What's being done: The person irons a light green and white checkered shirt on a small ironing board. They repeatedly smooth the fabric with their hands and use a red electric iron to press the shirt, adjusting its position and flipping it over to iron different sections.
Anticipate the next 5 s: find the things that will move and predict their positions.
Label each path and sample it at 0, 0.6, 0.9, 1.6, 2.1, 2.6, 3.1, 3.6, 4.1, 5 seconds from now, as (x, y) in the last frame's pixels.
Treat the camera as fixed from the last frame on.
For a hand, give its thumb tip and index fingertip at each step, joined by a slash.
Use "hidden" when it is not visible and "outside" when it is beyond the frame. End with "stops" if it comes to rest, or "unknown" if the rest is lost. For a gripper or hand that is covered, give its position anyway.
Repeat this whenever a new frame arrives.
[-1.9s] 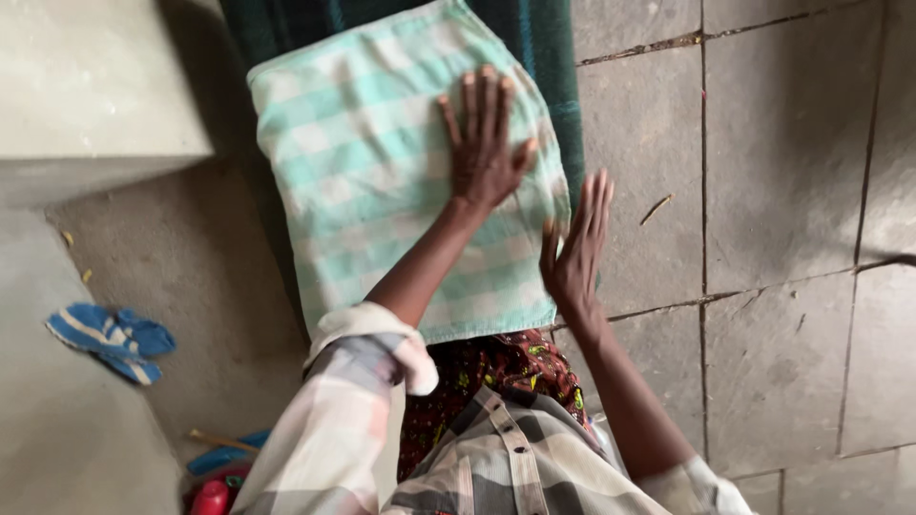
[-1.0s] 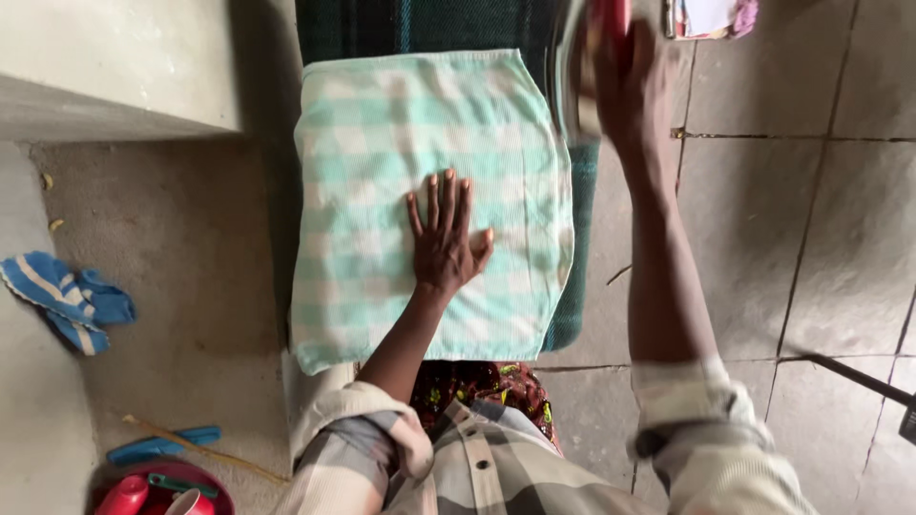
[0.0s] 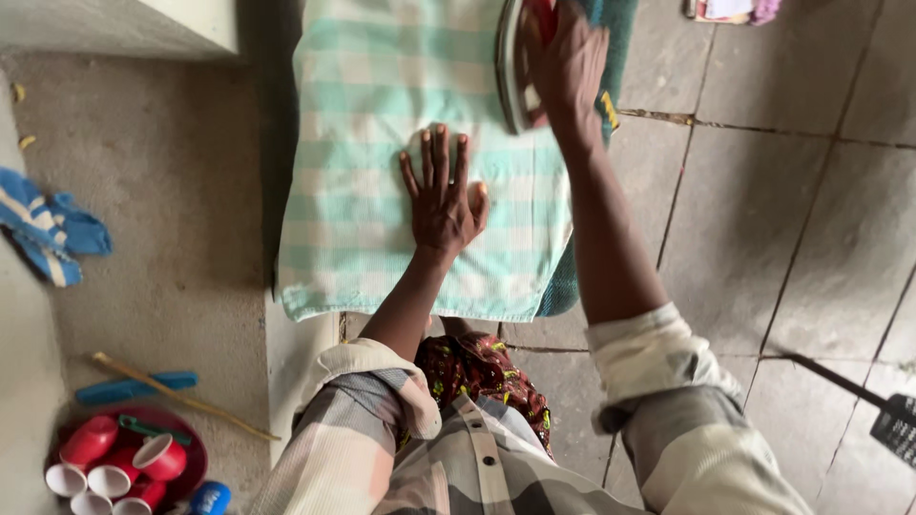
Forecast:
light green and white checkered shirt: (426, 154) (426, 154) (426, 154) (426, 154) (417, 149) (433, 128) (465, 146) stops
red electric iron: (532, 60) (553, 145) (568, 240) (630, 250) (663, 279) (563, 250) (542, 232) (540, 192) (562, 127) (575, 111)
left hand: (481, 182)/(460, 131) (471, 177)/(449, 130) (472, 168)/(448, 121) (469, 157)/(452, 116) (535, 281)/(548, 252) (552, 132)/(574, 123) (559, 104)/(562, 95) (515, 58)/(526, 14) (501, 27)/(545, 0) (497, 43)/outside
right hand: (535, 11)/(549, 30) (549, 114)/(568, 121) (571, 220)/(586, 231) (650, 241)/(647, 245) (679, 266)/(682, 274) (568, 239)/(571, 244) (535, 216)/(543, 226) (546, 170)/(551, 183) (569, 108)/(577, 123) (582, 83)/(588, 90)

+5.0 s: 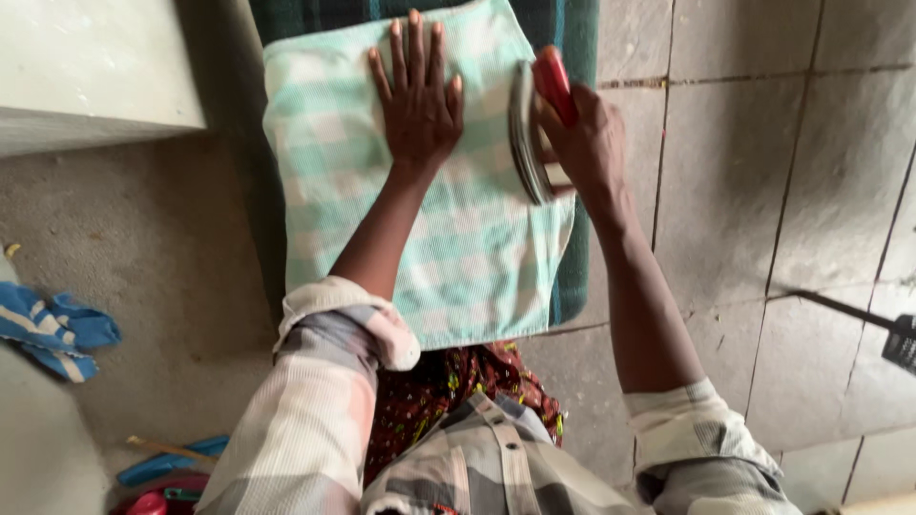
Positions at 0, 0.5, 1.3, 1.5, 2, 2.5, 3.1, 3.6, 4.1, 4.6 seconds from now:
light green and white checkered shirt: (422, 179) (422, 179) (422, 179) (422, 179) (422, 179) (422, 179) (422, 179) (422, 179) (422, 179) (444, 234)
red electric iron: (545, 129) (562, 282) (578, 226) (523, 180) (496, 114) (573, 77) outside outside outside outside
left hand: (455, 73)/(433, 23) (488, 90)/(464, 40) (406, 127)/(385, 88) (387, 150)/(360, 105) (384, 172)/(357, 117) (514, 131)/(463, 89) (523, 135)/(478, 85) (527, 134)/(480, 88) (370, 57)/(364, 4) (267, 106)/(253, 99)
right hand: (548, 101)/(556, 105) (561, 273)/(570, 284) (561, 222)/(565, 203) (499, 176)/(502, 156) (468, 98)/(478, 79) (563, 52)/(564, 33) outside (598, 0)/outside (597, 53)/(659, 5) (509, 124)/(523, 92)

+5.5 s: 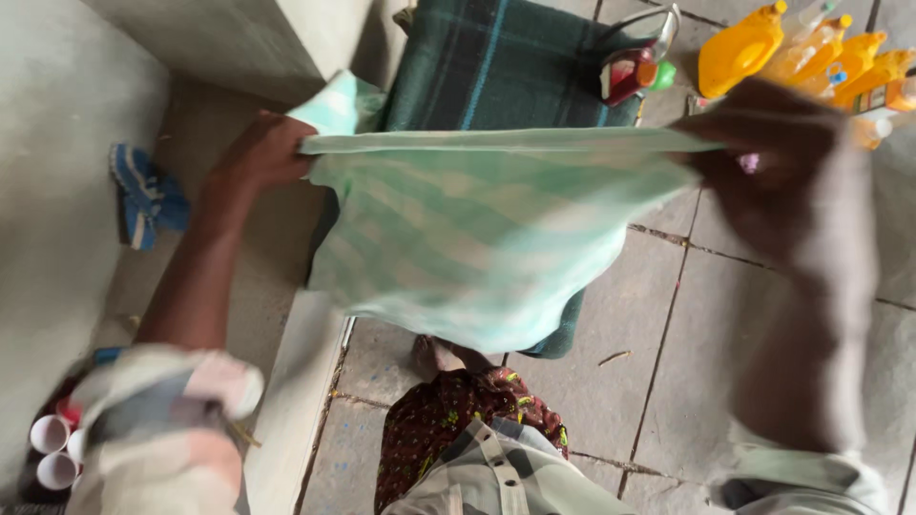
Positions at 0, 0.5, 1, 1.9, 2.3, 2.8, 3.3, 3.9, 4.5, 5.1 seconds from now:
light green and white checkered shirt: (472, 222) (467, 196) (463, 176) (487, 175) (492, 169) (480, 174) (478, 178) (468, 182) (480, 177) (475, 166)

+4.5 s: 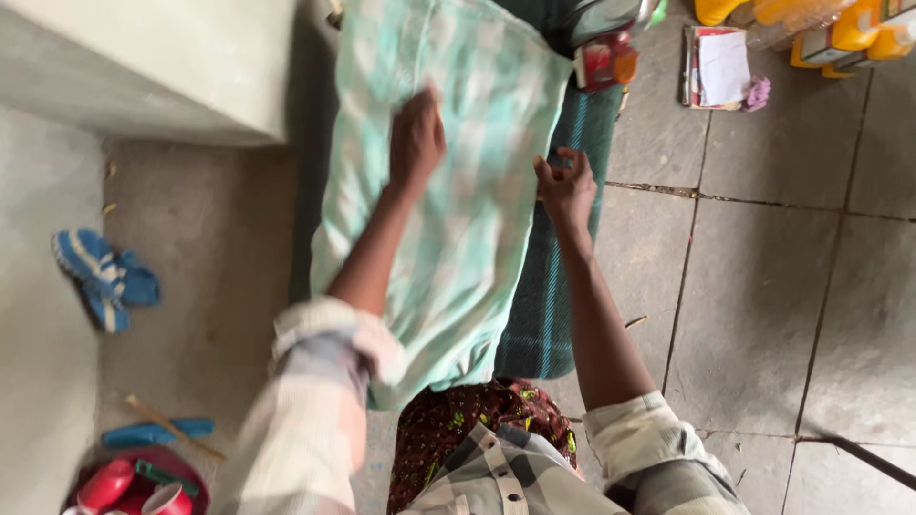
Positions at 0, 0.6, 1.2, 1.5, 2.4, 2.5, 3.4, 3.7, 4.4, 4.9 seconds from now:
red electric iron: (611, 43) (611, 43) (625, 20) (620, 38) (514, 270) (519, 268) (510, 242) (486, 227) (495, 85) (515, 191)
left hand: (437, 113)/(435, 97) (447, 12)/(442, 0) (559, 136)/(537, 83) (585, 262)/(589, 203) (458, 266)/(456, 235) (463, 238)/(466, 202) (493, 157)/(505, 112) (533, 89)/(546, 51) (448, 218)/(423, 179) (448, 218)/(427, 182)
right hand: (538, 160)/(558, 157) (549, 119)/(557, 130) (614, 68)/(643, 56) (648, 21)/(656, 5) (528, 234)/(542, 239) (534, 236)/(548, 241) (523, 239)/(524, 241) (479, 231)/(492, 233) (501, 47)/(518, 61) (522, 159)/(539, 169)

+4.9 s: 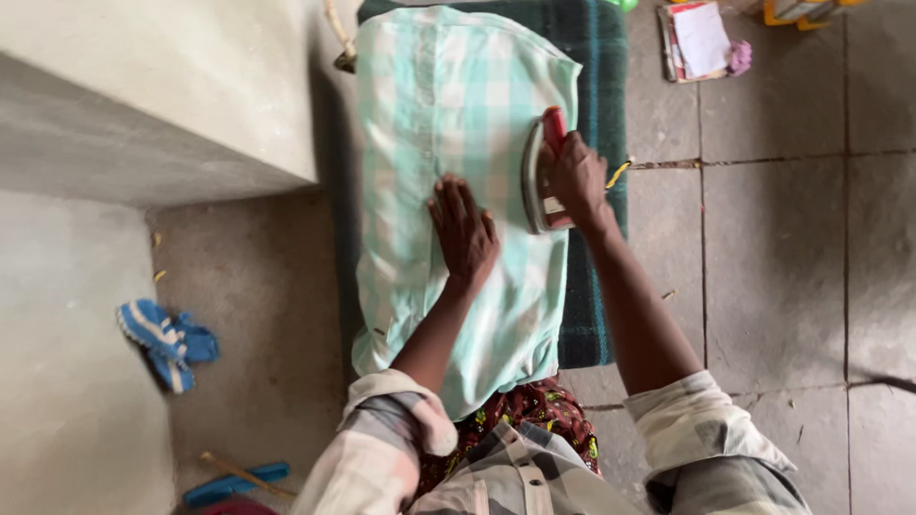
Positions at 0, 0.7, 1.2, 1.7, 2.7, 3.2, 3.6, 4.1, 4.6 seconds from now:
red electric iron: (548, 172) (520, 90) (542, 155) (557, 212) (556, 129) (485, 214) (481, 148) (464, 156) (493, 63)
left hand: (487, 208)/(462, 176) (470, 98)/(462, 59) (485, 87)/(467, 51) (545, 110)/(547, 68) (525, 317)/(524, 285) (474, 338)/(469, 324) (457, 313)/(452, 297) (414, 253)/(381, 230) (413, 238)/(378, 220)
right hand: (546, 142)/(563, 149) (513, 60)/(527, 70) (540, 129)/(553, 142) (554, 194)/(570, 204) (560, 95)/(572, 107) (479, 184)/(494, 194) (473, 113)/(490, 128) (458, 119)/(474, 135) (485, 14)/(506, 30)

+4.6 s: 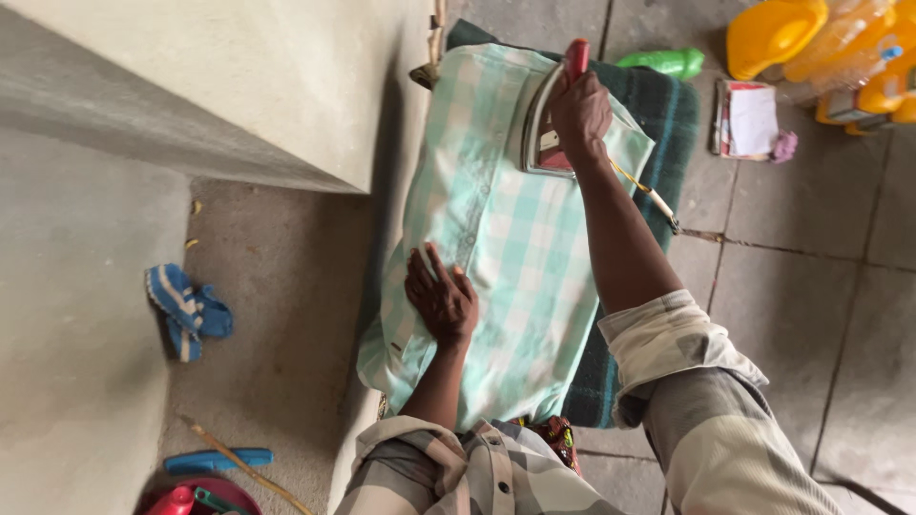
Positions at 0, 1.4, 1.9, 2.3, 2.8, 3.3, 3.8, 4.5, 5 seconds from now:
red electric iron: (558, 114) (527, 308) (523, 245) (520, 336) (604, 213) (673, 101) (694, 125) stops
left hand: (456, 266)/(426, 243) (452, 281)/(417, 258) (457, 308)/(439, 260) (445, 311)/(432, 260) (550, 271)/(532, 232) (568, 268)/(546, 224) (569, 267)/(550, 223) (523, 260)/(518, 237) (487, 175)/(479, 172)
right hand: (562, 70)/(577, 87) (527, 278)/(535, 288) (522, 222)/(533, 210) (518, 305)/(528, 306) (608, 184)/(618, 198) (684, 79)/(681, 86) (662, 153)/(689, 146) (626, 221)/(644, 216) (611, 174)/(627, 172)

